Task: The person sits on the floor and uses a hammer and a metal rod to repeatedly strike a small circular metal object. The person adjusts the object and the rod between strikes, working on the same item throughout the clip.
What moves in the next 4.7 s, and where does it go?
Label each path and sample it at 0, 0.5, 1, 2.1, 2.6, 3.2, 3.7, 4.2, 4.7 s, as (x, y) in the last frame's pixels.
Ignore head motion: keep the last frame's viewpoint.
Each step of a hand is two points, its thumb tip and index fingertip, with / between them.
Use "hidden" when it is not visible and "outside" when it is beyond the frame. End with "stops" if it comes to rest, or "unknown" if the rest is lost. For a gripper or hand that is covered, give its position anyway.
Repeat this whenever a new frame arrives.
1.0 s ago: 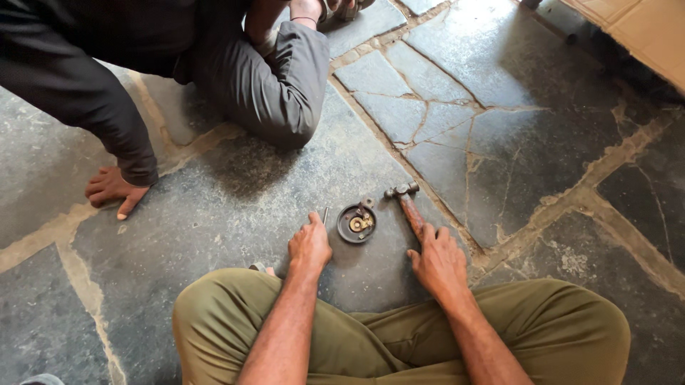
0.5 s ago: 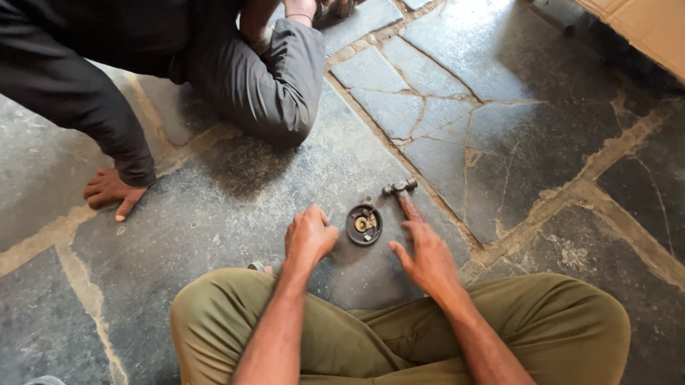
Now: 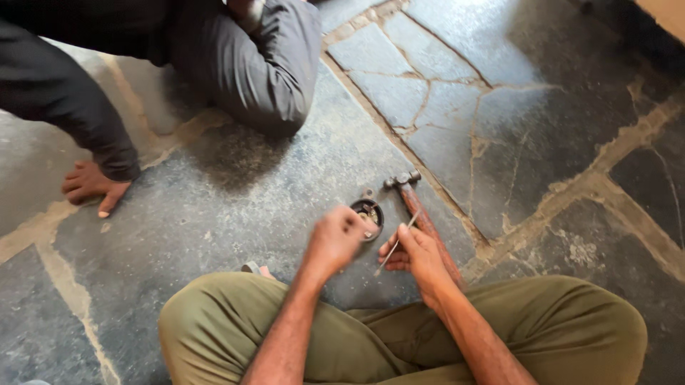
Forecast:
thin metal rod: (397, 243) (413, 216) hidden (372, 241) (373, 239) (377, 230) (375, 238) (387, 234) (394, 219)
left hand: (369, 225)/(356, 224) (346, 218)/(339, 210) (353, 213)/(345, 197) (368, 206)/(357, 210) (376, 212)/(355, 210) (356, 189)/(352, 202) (368, 201)/(362, 205) (378, 210)/(364, 198) (374, 222)/(381, 214)
right hand: (402, 227)/(390, 242) (407, 217)/(399, 216) (390, 248)/(386, 234) (380, 249)/(378, 242) (376, 245)/(381, 249) (380, 241)/(389, 247) (382, 242)/(387, 250) (401, 242)/(399, 235) (389, 233)/(399, 207)

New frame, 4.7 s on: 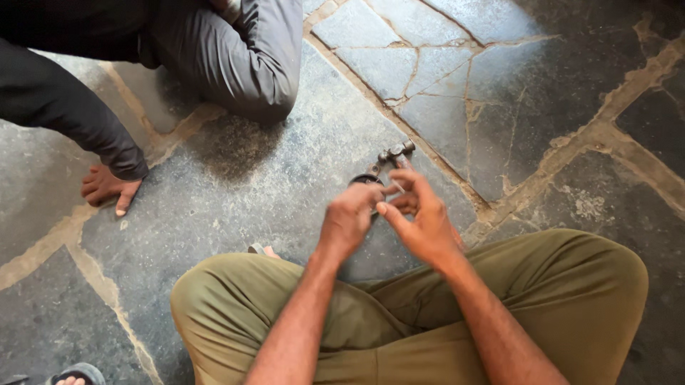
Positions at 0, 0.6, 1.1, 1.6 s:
ball-peen hammer with wooden handle: (425, 195) (425, 195) (418, 193) (411, 193)
thin metal rod: (392, 190) (358, 183) (368, 187) (377, 182)
left hand: (373, 196)/(379, 188) (369, 182)/(368, 181) (379, 189)/(371, 186) (383, 187)/(371, 185)
right hand: (386, 205)/(395, 178) (391, 205)/(399, 174) (410, 198)/(425, 181) (410, 205)/(430, 156)

